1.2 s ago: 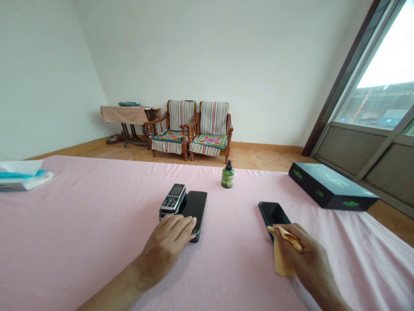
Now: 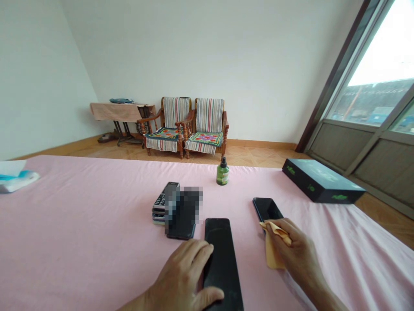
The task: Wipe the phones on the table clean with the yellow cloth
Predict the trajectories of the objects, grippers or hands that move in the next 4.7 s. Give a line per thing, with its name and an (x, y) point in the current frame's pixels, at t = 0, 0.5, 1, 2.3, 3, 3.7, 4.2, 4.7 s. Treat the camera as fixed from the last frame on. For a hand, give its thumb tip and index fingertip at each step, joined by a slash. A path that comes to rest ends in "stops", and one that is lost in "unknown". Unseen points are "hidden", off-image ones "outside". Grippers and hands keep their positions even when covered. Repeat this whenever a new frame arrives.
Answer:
yellow cloth: (274, 242) (266, 243) (229, 221) (221, 231) (221, 246) (229, 283) (234, 225) (231, 239)
left hand: (229, 300)/(220, 253) outside/(220, 264) (216, 291)/(225, 274) (217, 292)/(227, 272) (219, 291)/(226, 271) outside/(220, 257) outside/(223, 256) outside/(224, 256)
right hand: (268, 229)/(264, 226) (261, 230)/(255, 228) (230, 221)/(224, 224) (222, 226)/(212, 227) (223, 246)/(215, 254) (227, 281)/(215, 294) (235, 223)/(224, 222) (238, 244)/(222, 236)

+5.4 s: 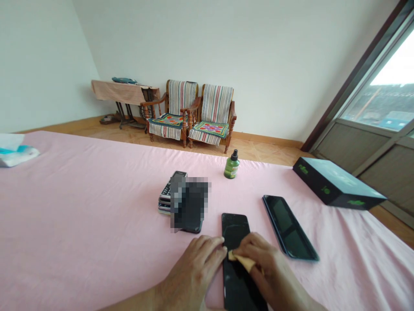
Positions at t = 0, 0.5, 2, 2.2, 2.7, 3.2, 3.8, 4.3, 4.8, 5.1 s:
yellow cloth: (243, 261) (225, 221) (255, 212) (247, 216) (250, 225) (255, 242) (262, 270) (264, 274) (266, 279) (243, 211)
left hand: outside/(231, 253) outside/(232, 254) outside/(233, 256) outside/(233, 255) outside/(233, 256) outside/(234, 255) outside/(235, 256) outside/(233, 255) outside/(231, 248) (230, 308)/(230, 244)
right hand: (248, 261)/(232, 265) (233, 222)/(218, 222) (256, 214)/(247, 217) (250, 215)/(240, 216) (253, 228)/(243, 231) (257, 243)/(248, 249) (269, 279)/(249, 266) unknown

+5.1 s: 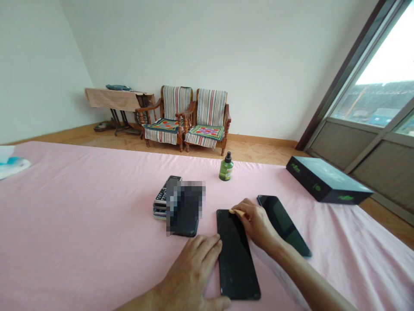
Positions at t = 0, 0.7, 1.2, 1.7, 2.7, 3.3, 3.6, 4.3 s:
yellow cloth: (238, 213) (246, 269) (238, 233) (226, 219) (246, 292) (237, 219) (247, 257) (224, 213)
right hand: (241, 213)/(230, 214) (256, 273)/(230, 266) (240, 236)/(228, 238) (233, 222)/(218, 220) (242, 282)/(230, 280) (240, 221)/(229, 220) (252, 260)/(234, 253) (228, 214)/(217, 214)

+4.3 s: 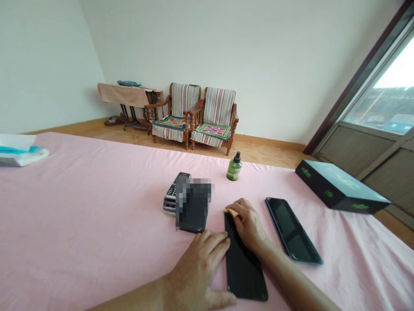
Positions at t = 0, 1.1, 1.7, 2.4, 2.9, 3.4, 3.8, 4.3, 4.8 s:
yellow cloth: (232, 213) (241, 288) (245, 235) (229, 228) (234, 259) (238, 297) (251, 309) outside (254, 278)
black smartphone with silver edges: (243, 251) (242, 248) (243, 250) (243, 251) (242, 248) (242, 247) (242, 247) (242, 246) (238, 232)
left hand: outside/(234, 243) outside/(231, 237) outside/(234, 241) outside/(236, 245) (234, 307)/(230, 233) outside/(234, 243) outside/(235, 244) outside/(234, 244) (230, 272)/(232, 234)
right hand: (235, 213)/(225, 212) (246, 289)/(226, 284) (243, 235)/(235, 238) (235, 227)/(224, 233) (242, 260)/(223, 262) (241, 295)/(223, 290) (251, 299)/(233, 299) (250, 303)/(230, 303) (256, 277)/(239, 274)

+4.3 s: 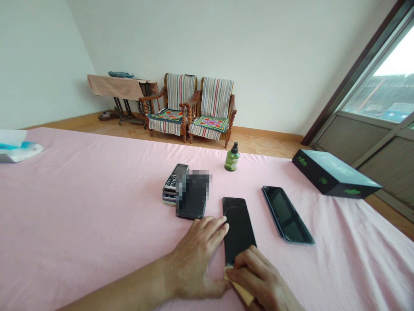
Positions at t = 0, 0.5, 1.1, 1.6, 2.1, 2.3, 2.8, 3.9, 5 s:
yellow cloth: (241, 289) (250, 258) (238, 248) (257, 244) (237, 250) (252, 250) (245, 244) (249, 198) (233, 246)
black smartphone with silver edges: (239, 231) (236, 219) (234, 210) stops
left hand: (226, 289)/(232, 229) (228, 254)/(230, 220) (221, 239)/(230, 221) stops
right hand: (246, 279)/(228, 280) (252, 257)/(237, 255) (240, 245)/(227, 247) (258, 245)/(246, 242) (241, 248)/(228, 247) (254, 248)/(243, 247) (250, 247)/(235, 241) (248, 197)/(243, 198) (240, 245)/(226, 245)

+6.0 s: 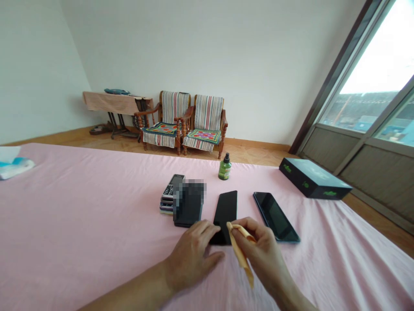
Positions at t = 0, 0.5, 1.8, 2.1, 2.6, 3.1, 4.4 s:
yellow cloth: (240, 250) (240, 236) (214, 235) (250, 203) (232, 220) (210, 236) (249, 217)
black smartphone with silver edges: (224, 216) (216, 208) (230, 213) (224, 216) stops
left hand: (224, 253)/(225, 233) (208, 231)/(210, 237) (211, 233)/(211, 241) (210, 229)/(212, 234) (210, 230)/(214, 233) (210, 229)/(207, 242) (210, 228)/(210, 236)
right hand: (230, 227)/(229, 230) (232, 216)/(230, 218) (218, 232)/(204, 224) (247, 202)/(241, 198) (234, 218)/(222, 209) (217, 235)/(201, 225) (249, 198)/(246, 201)

